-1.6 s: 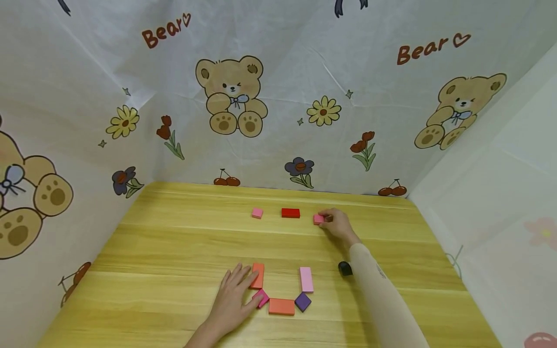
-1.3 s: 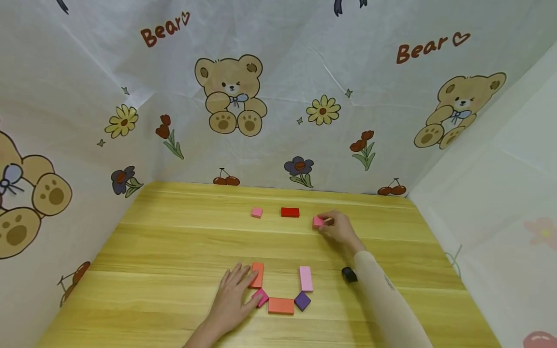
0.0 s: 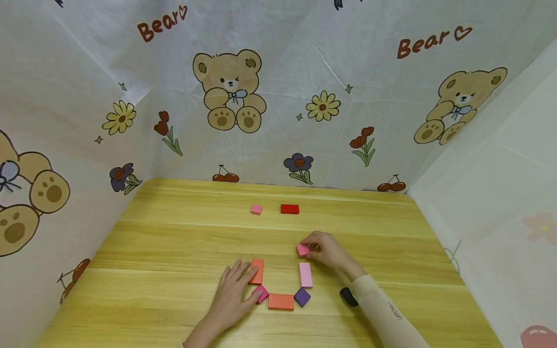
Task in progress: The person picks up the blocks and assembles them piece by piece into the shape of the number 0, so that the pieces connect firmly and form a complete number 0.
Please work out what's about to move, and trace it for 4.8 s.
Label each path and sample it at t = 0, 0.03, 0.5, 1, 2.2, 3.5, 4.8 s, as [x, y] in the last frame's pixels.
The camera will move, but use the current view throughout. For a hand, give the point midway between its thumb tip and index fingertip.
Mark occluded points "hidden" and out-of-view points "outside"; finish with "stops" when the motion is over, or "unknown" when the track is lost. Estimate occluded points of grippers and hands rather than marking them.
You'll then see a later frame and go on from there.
right hand: [306, 251] [306, 251] [305, 253] [304, 255] [305, 256] [315, 250] [309, 278]

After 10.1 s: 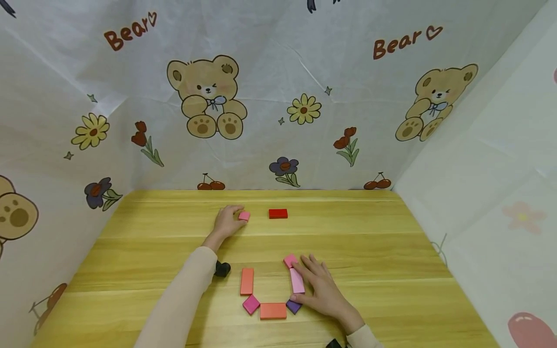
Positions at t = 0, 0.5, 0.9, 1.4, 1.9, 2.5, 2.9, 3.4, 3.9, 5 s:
small pink square block: [245, 217] [245, 218] [245, 221] [246, 231] [249, 250] [251, 259] stops
left hand: [248, 215] [248, 218] [248, 221] [249, 232] [252, 252] [255, 260] [255, 261] [255, 262] [254, 261] [251, 255]

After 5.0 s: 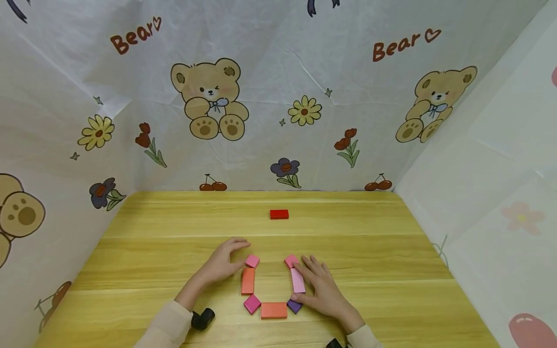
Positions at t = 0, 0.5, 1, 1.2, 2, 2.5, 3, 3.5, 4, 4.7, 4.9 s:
left hand: [252, 254] [259, 273] [261, 282] [261, 283] stops

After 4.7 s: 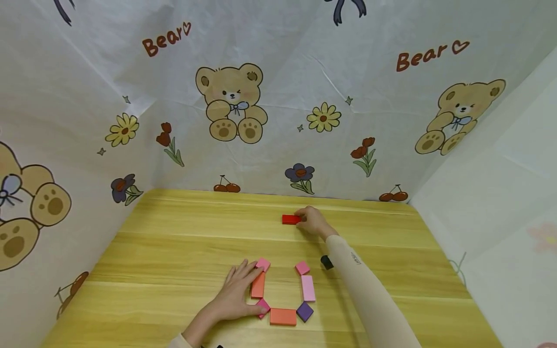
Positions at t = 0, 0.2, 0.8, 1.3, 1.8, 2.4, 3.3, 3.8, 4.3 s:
red rectangular block: [292, 219] [292, 220] [295, 221] [291, 233] [287, 247] [283, 258] stops
right hand: [300, 220] [300, 221] [303, 224] [300, 236] [296, 250] [293, 260] [292, 262] [292, 259] [300, 257]

